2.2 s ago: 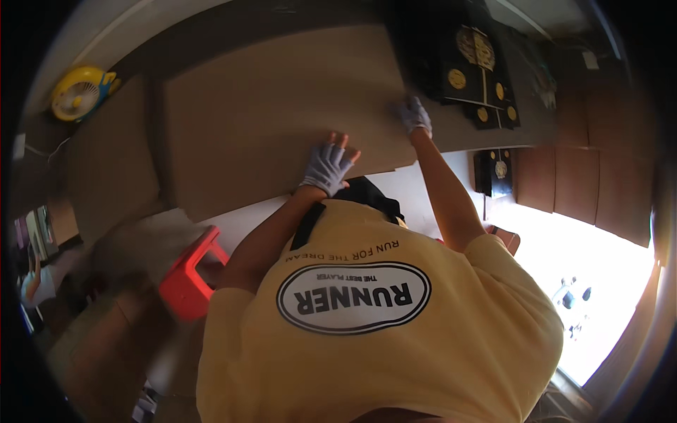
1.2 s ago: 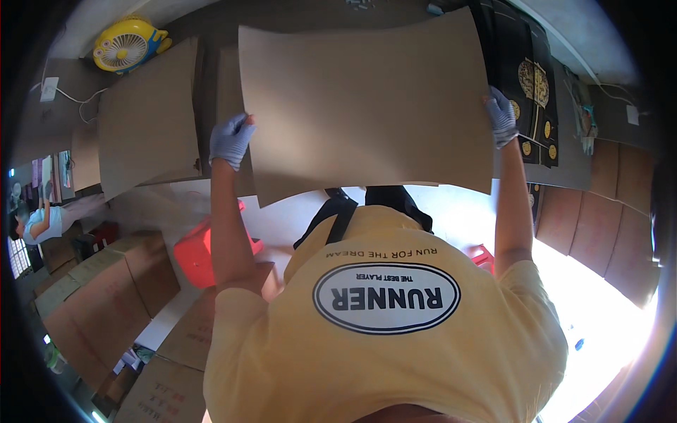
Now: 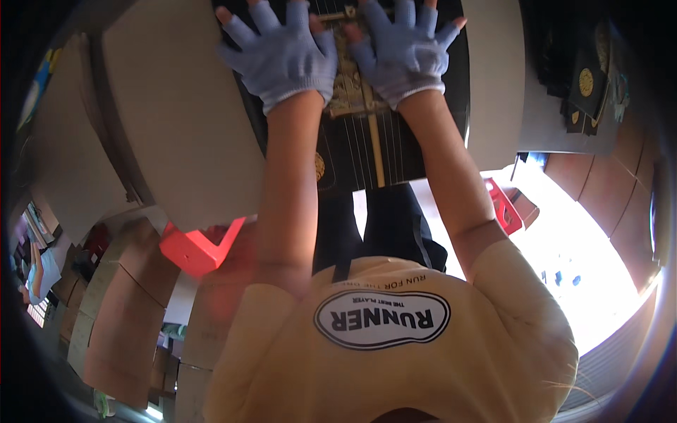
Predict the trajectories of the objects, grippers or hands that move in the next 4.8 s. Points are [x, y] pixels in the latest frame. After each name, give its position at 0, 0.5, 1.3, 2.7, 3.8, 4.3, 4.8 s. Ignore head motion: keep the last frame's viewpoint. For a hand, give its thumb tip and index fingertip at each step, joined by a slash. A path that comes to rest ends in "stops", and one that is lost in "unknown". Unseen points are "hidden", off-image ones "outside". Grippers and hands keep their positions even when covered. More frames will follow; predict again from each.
black and gold printed cardboard sheet: [358, 69] [360, 87] [350, 50] [331, 58] [568, 43] [598, 36] hidden
black and gold printed cardboard sheet: [190, 106] [190, 106] [190, 106] [190, 106] [190, 106] [190, 106] [359, 14]
left hand: [314, 22]/outside [318, 27]/outside [372, 140]/[353, 100] [407, 124]/[381, 85] [487, 101]/[487, 52] [572, 36]/[571, 13] [590, 56]/[595, 50]
right hand: [355, 31]/outside [351, 31]/outside [395, 56]/[393, 12] [194, 95]/[182, 71] [553, 110]/[559, 85] [588, 81]/[598, 76] [524, 80]/[520, 70]

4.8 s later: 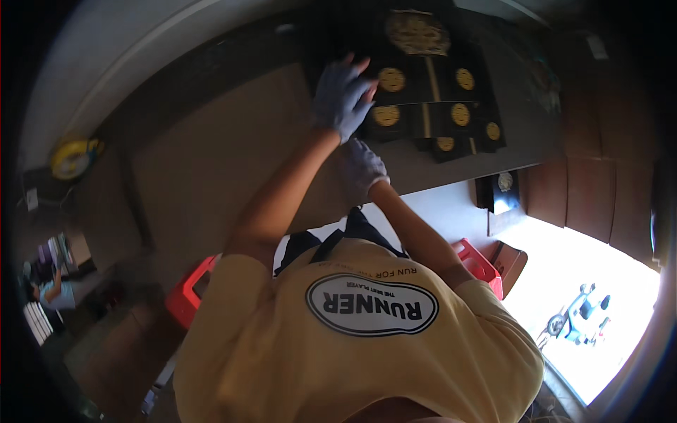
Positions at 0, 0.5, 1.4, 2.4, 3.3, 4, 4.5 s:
black and gold printed cardboard sheet: [238, 159] [250, 161] [263, 163] [255, 167] [252, 170] [232, 179] [281, 122]
left hand: [370, 94]/[370, 81] [188, 211]/[183, 213] [236, 161]/[223, 144] [266, 189]/[252, 170] [276, 190]/[260, 172] [277, 191]/[258, 173] [301, 167]/[278, 142]
right hand: [338, 160]/[350, 148] [371, 126]/[377, 123] [250, 155]/[240, 129] [259, 135]/[255, 116] [191, 129]/[191, 113] [278, 197]/[271, 186] [353, 155]/[352, 136]

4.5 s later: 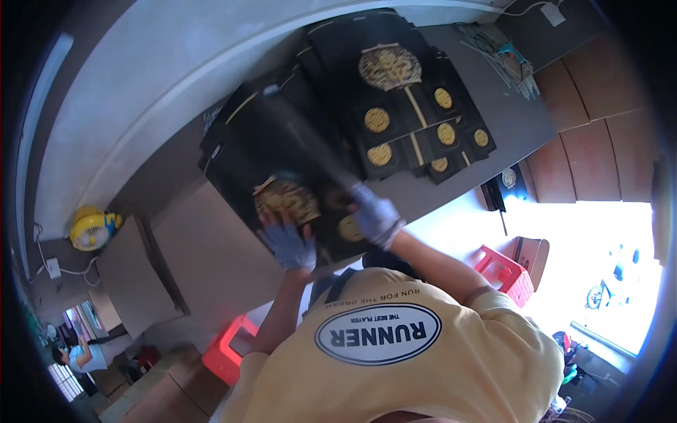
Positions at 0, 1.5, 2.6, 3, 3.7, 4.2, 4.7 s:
black and gold printed cardboard sheet: [280, 185] [381, 71] stops
black and gold printed cardboard sheet: [206, 249] [261, 226] [268, 228] [265, 230] [268, 232] [245, 240] [257, 240]
left hand: [308, 221]/[282, 203] [211, 271]/[199, 273] [242, 220]/[229, 208] [245, 223]/[232, 210] [285, 253]/[270, 236] [293, 254]/[273, 240] [313, 254]/[290, 239]
right hand: [353, 201]/[348, 184] [360, 150]/[368, 144] [261, 218]/[255, 195] [261, 225]/[255, 201] [250, 159]/[248, 141] [249, 236]/[235, 229] [251, 312]/[237, 308]

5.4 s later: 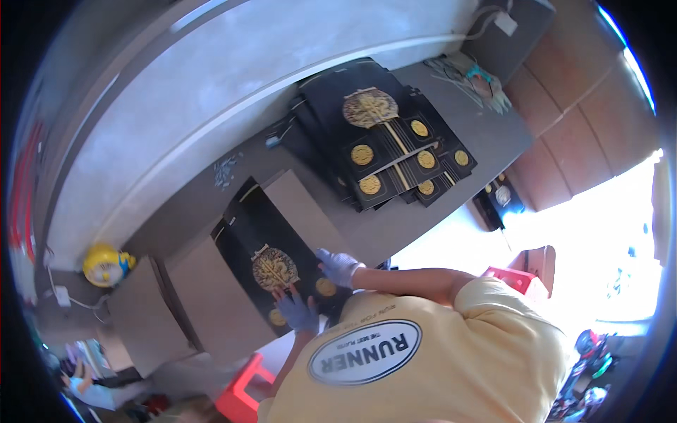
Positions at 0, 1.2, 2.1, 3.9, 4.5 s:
black and gold printed cardboard sheet: [270, 259] [374, 107] stops
black and gold printed cardboard sheet: [212, 301] [254, 276] [256, 278] [277, 274] [265, 274]
left hand: [312, 297]/[288, 284] [308, 297]/[292, 283] [206, 306]/[205, 304] [291, 294]/[277, 279] [306, 294]/[286, 282]
right hand: [321, 265]/[319, 253] [338, 216]/[344, 210] [314, 192]/[304, 176] [251, 200]/[246, 182] [223, 259]/[211, 246]

